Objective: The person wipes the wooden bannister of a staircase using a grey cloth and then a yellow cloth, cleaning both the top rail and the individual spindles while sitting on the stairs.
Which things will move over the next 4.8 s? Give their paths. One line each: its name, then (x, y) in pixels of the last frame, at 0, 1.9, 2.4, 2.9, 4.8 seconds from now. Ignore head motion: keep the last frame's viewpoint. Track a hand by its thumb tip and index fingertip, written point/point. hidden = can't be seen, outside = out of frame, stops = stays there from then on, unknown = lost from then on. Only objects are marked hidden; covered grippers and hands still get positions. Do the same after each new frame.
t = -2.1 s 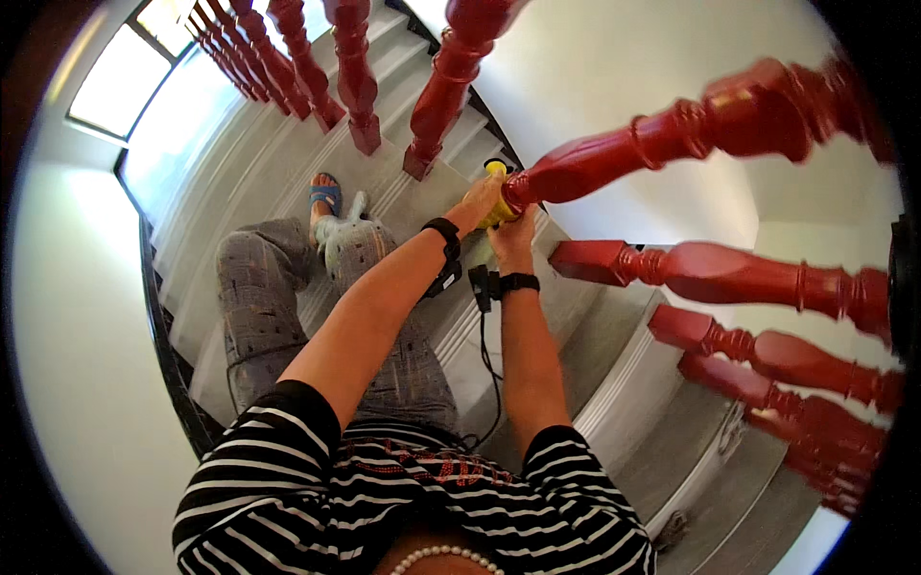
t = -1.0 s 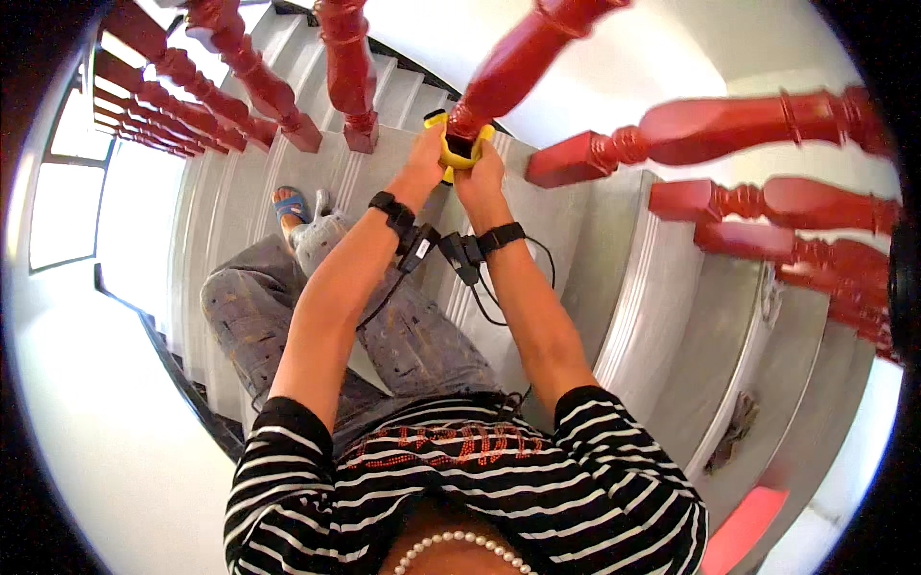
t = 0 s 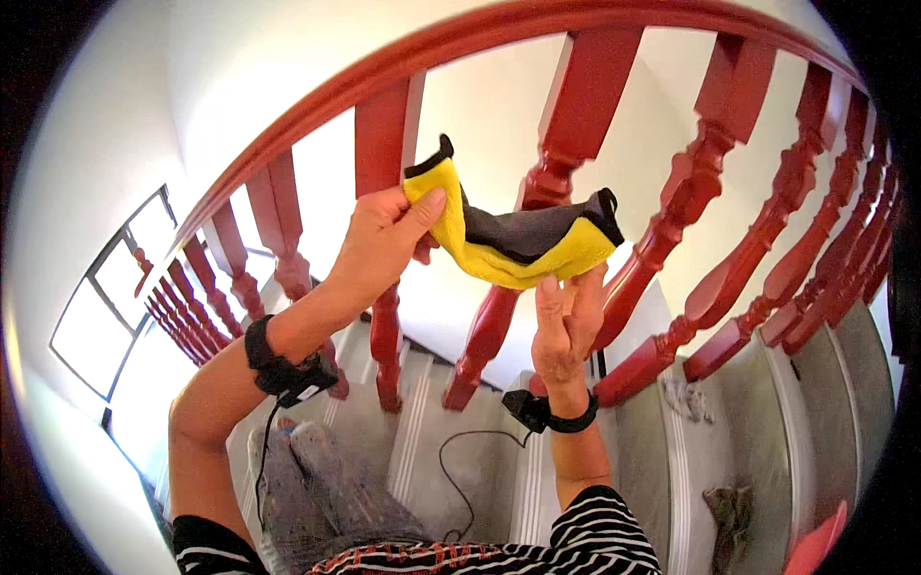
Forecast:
yellow and grey cloth with black trim: (515, 244) hidden hidden (606, 177) hidden
left hand: (440, 196)/(445, 225) (313, 200)/(301, 236) (285, 248)/(282, 275) (503, 132)/(488, 147) unknown

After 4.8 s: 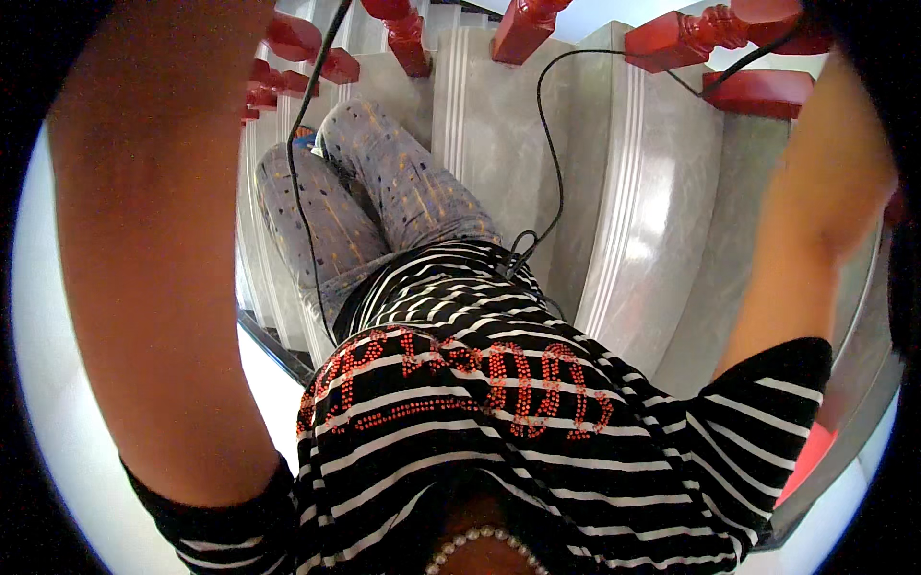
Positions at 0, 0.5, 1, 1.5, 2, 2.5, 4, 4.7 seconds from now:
yellow and grey cloth with black trim: hidden hidden outside (498, 121) (495, 155) stops

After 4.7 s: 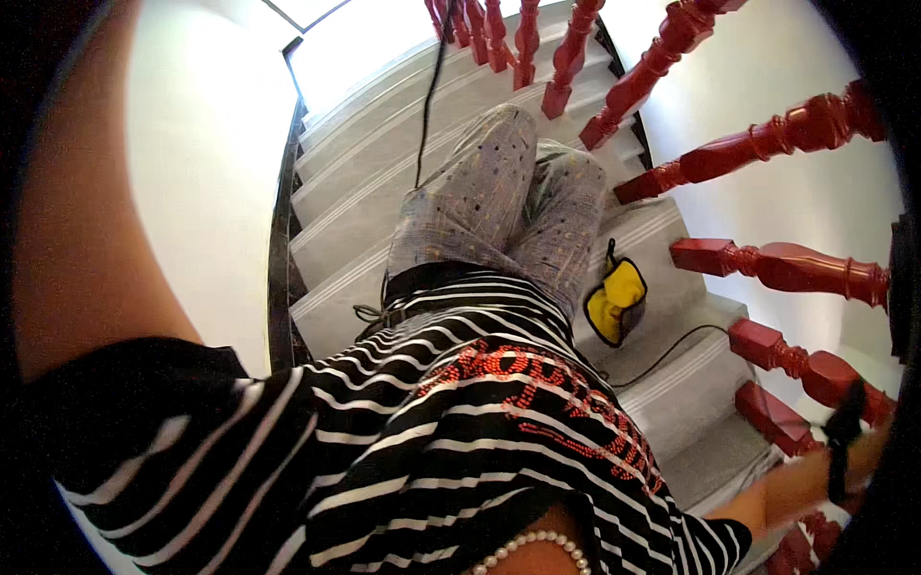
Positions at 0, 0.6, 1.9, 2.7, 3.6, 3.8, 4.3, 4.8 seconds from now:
left hand: outside/(526, 3) (333, 92)/(346, 86) (357, 345)/(357, 332) (411, 328)/(426, 299) (430, 313)/(429, 303) (417, 294)/(417, 293) (429, 308)/(429, 301) (427, 300)/(429, 274)

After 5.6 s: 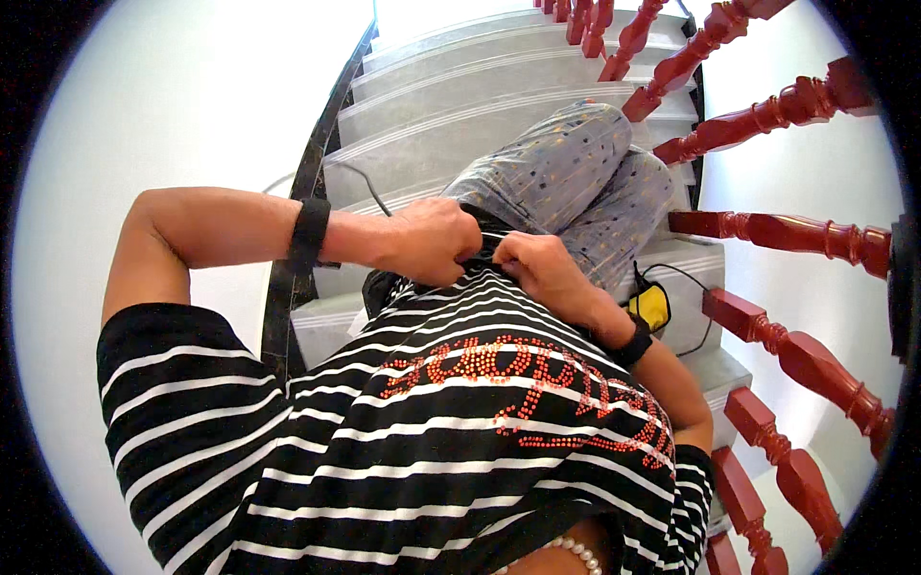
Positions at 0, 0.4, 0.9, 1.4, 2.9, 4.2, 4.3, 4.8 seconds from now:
left hand: (447, 278)/(449, 266) (574, 204)/(587, 168) (801, 361)/(801, 354) (695, 306)/(698, 298) unknown
right hand: (502, 267)/(503, 262) (585, 259)/(574, 238) (763, 453)/(767, 442) (656, 332)/(654, 337) unknown

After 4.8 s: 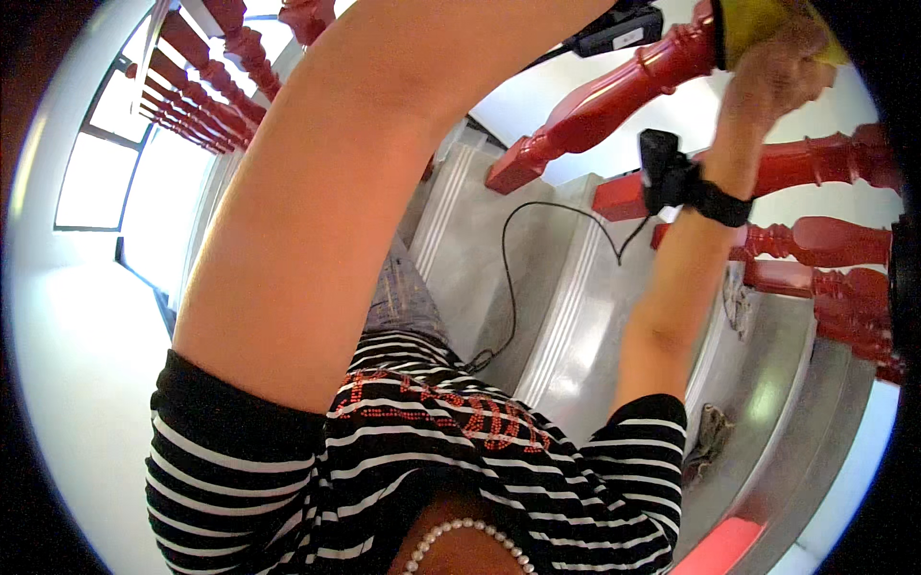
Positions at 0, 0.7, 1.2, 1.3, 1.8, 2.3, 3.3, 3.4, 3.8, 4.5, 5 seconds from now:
yellow and grey cloth with black trim: (763, 26) (724, 38) (695, 60) (655, 70) (561, 123) (545, 155) (496, 230) (510, 201) (482, 237) (603, 257) (610, 301)
right hand: (813, 38)/(783, 15) (688, 92)/(691, 75) (641, 114)/(654, 96) (624, 123)/(632, 103) (610, 114)/(643, 96) (557, 153)/(576, 139) (535, 212)/(529, 207) (559, 185)/(546, 176) (508, 210)/(493, 209) (594, 285)/(608, 269) (588, 346)/(609, 324)

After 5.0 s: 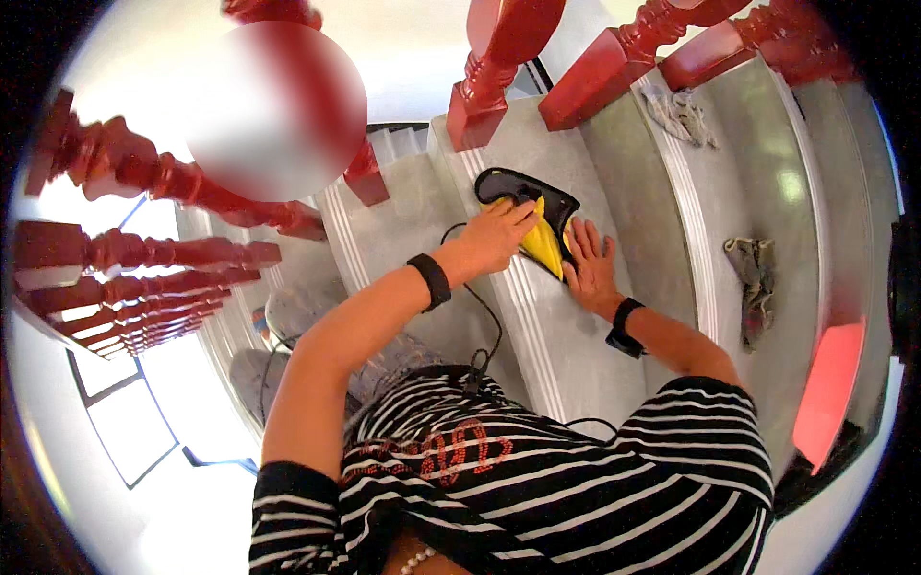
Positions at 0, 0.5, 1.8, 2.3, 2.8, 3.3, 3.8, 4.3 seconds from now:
yellow and grey cloth with black trim: (538, 220) (523, 232) (522, 239) outside hidden hidden hidden hidden
left hand: (508, 243)/(533, 215) (486, 259)/(522, 220) (476, 235)/(470, 226) unknown
right hand: (563, 265)/(566, 231) (551, 280)/(554, 244) (544, 266)/(547, 233) outside unknown

